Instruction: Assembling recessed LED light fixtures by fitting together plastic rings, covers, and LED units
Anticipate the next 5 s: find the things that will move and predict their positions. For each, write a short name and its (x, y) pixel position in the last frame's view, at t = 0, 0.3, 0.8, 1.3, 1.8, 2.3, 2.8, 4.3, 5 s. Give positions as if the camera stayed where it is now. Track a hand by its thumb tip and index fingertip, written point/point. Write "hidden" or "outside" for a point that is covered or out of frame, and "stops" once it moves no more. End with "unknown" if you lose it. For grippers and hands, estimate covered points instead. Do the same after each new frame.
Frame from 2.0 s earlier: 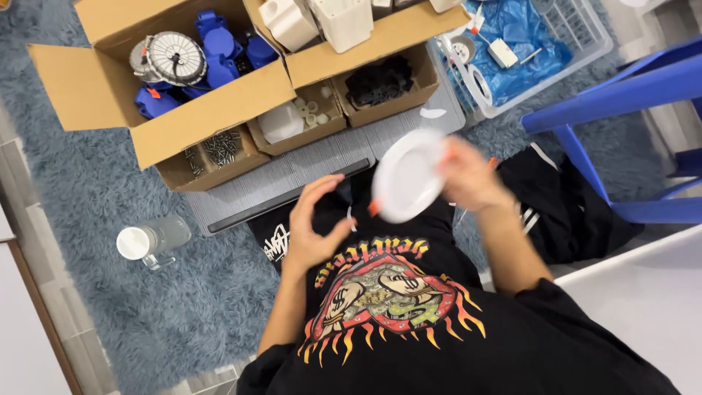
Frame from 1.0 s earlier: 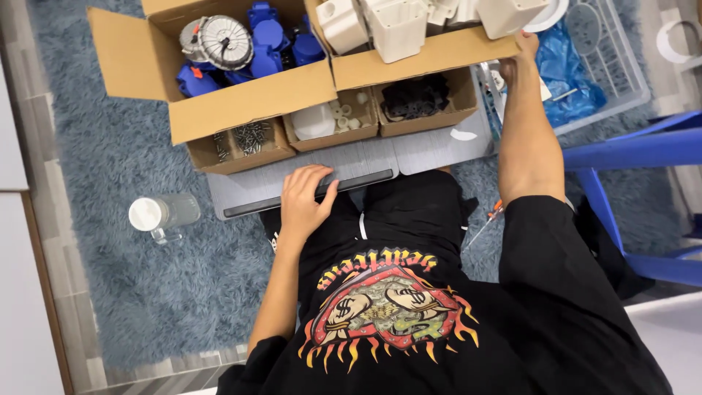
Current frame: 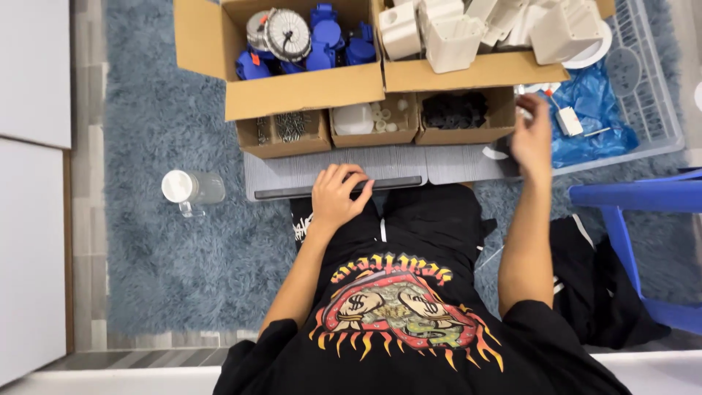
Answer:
white plastic trim ring: hidden hidden hidden hidden hidden hidden hidden (597, 135) (407, 176)
left hand: (370, 180)/(364, 182) (370, 179)/(363, 181) (368, 178)/(362, 180) (369, 176)/(363, 178) (371, 181)/(363, 182) (370, 172)/(364, 170) (389, 133)/(389, 120) (402, 213)/(405, 194) (395, 210)/(370, 160)
right hand: (516, 108)/(523, 95) (514, 125)/(514, 99) (509, 117)/(510, 99) (511, 116)/(512, 100) (513, 123)/(514, 107) (509, 122)/(511, 111) (509, 124)/(511, 108) (610, 137)/(623, 128) (430, 186)/(438, 158)

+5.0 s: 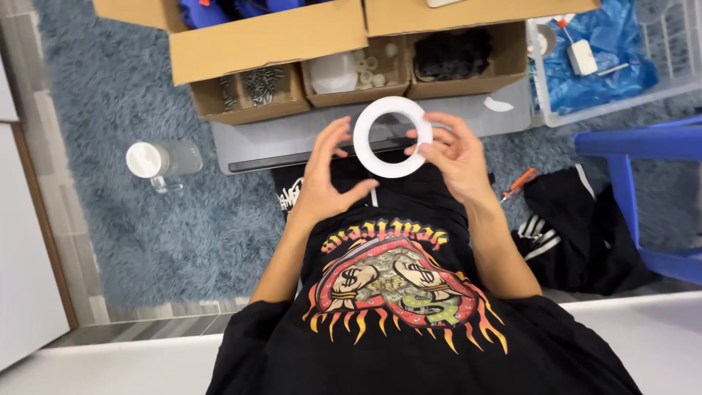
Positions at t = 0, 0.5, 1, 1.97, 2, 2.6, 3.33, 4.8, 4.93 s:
white plastic trim ring: (393, 137) (370, 135) (367, 137) stops
white round diffuser disc: (332, 74) (332, 74) (332, 74) hidden hidden (362, 71) (366, 135) stops
left hand: (377, 181)/(346, 125) (370, 171)/(346, 130) (373, 152)/(363, 114) (349, 78)/(348, 81) (350, 79)/(349, 81) (378, 94)/(354, 60) (374, 160)/(366, 133) (277, 18)/(252, 0) (240, 5)/(218, 14)
right hand: (418, 149)/(427, 116) (394, 138)/(390, 119) (406, 124)/(402, 114) (407, 122)/(405, 123) (407, 122)/(405, 123) (410, 124)/(406, 123) stops

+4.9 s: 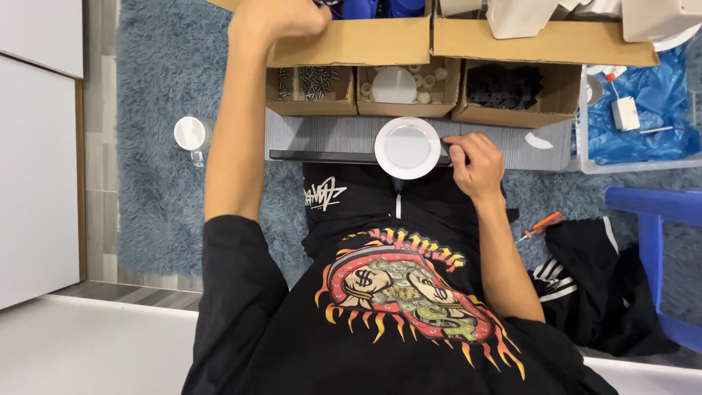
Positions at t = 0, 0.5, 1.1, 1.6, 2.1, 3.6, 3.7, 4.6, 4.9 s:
white plastic trim ring: (407, 148) (407, 148) (407, 148) (407, 148) (407, 148) (407, 148) (407, 148) (424, 152) (447, 175)
finned metal LED unit with black wire: hidden hidden (386, 113) (419, 148) (410, 144) (407, 146) (407, 146) (417, 150) (429, 174)
left hand: (317, 7)/(297, 11) (317, 2)/(294, 3) (399, 148)/(380, 79) (424, 178)/(417, 123) (410, 165)/(409, 126) (399, 168)/(402, 134) (399, 168)/(400, 134) (425, 174)/(426, 130) (440, 199)/(442, 147)
right hand: (454, 145)/(447, 142) (455, 146)/(446, 142) (466, 145)/(457, 132) (438, 148)/(442, 128) (426, 139)/(428, 124) (418, 142)/(421, 130) (418, 141)/(421, 130) (444, 142)/(444, 128) (448, 213)/(458, 131)

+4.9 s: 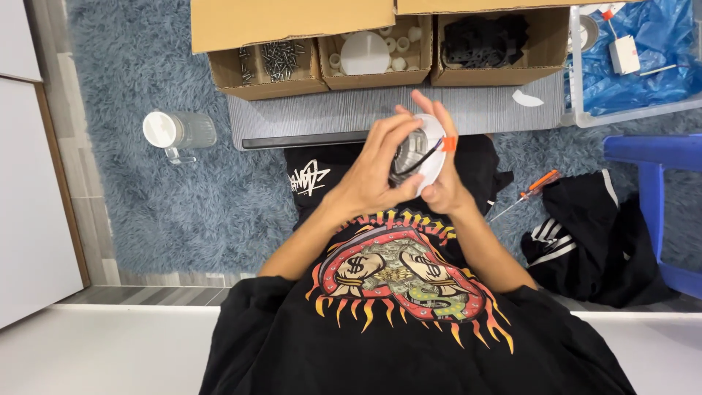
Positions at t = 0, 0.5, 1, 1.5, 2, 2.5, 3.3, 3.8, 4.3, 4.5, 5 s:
white plastic trim ring: (424, 155) (419, 163) (424, 153) (403, 173) (399, 174) outside outside outside stops
white round diffuser disc: hidden hidden hidden hidden (398, 173) outside outside hidden hidden hidden hidden
finned metal LED unit with black wire: (408, 154) (404, 159) (409, 146) (386, 167) hidden hidden hidden hidden hidden hidden hidden
left hand: (423, 178)/(421, 122) (412, 177)/(414, 127) (419, 173)/(414, 119) (394, 182)/(388, 139) (386, 193)/(374, 150) (410, 159)/(414, 146) (409, 159)/(411, 152) (408, 166)/(410, 154) (369, 133)/(373, 122) (334, 87)/(338, 70) (377, 142)/(384, 141)
right hand: (430, 195)/(436, 101) (432, 184)/(443, 94) (438, 154)/(425, 83) (419, 161)/(398, 119) (419, 179)/(407, 160) outside (633, 7)/outside (662, 27)/(679, 19) (563, 70)/(584, 40) (558, 74)/(570, 46) (602, 60)/(608, 53)

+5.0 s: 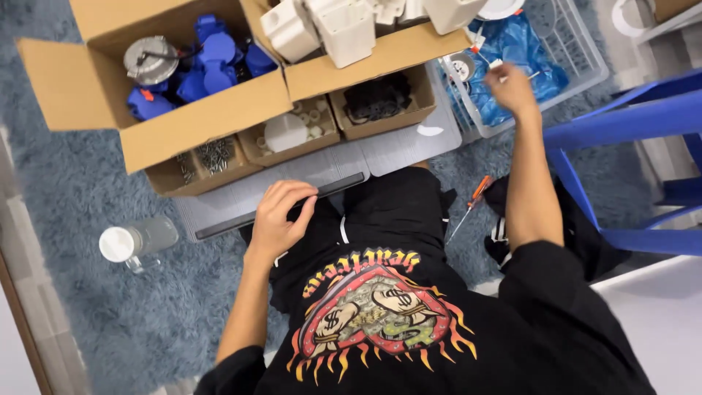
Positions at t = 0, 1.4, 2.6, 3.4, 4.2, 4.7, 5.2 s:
white plastic trim ring: hidden (362, 187) (319, 184) stops
white round diffuser disc: (285, 132) (285, 132) hidden (307, 119) (313, 183) (319, 181) (320, 182)
left hand: (313, 196)/(318, 194) (283, 180)/(291, 173) (328, 133)/(307, 131) (318, 135)/(303, 117) (323, 209)/(312, 178) (326, 205)/(316, 173) (322, 201)/(315, 177)
right hand: (485, 79)/(487, 73) (384, 211)/(372, 193) (352, 173)/(344, 168) (352, 183)/(343, 173) (356, 183)/(344, 170) stops

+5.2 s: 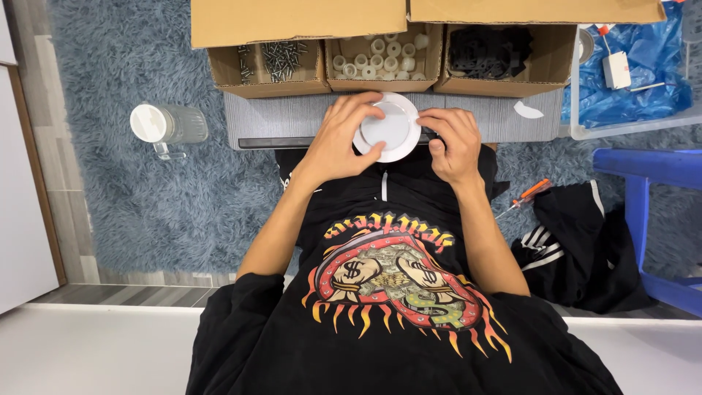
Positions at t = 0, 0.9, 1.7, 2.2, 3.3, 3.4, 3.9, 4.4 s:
left hand: (380, 148)/(383, 119) (378, 131)/(372, 122) (340, 41)/(331, 14) outside (401, 160)/(387, 105) (395, 154)/(387, 108) (377, 139)/(373, 110) (375, 140)/(372, 113)
right hand: (434, 143)/(417, 121) (427, 141)/(416, 120) (423, 139)/(418, 120) (422, 142)/(417, 120) (414, 137)/(420, 102) (411, 136)/(417, 104) (396, 136)/(399, 110) (394, 136)/(395, 113)

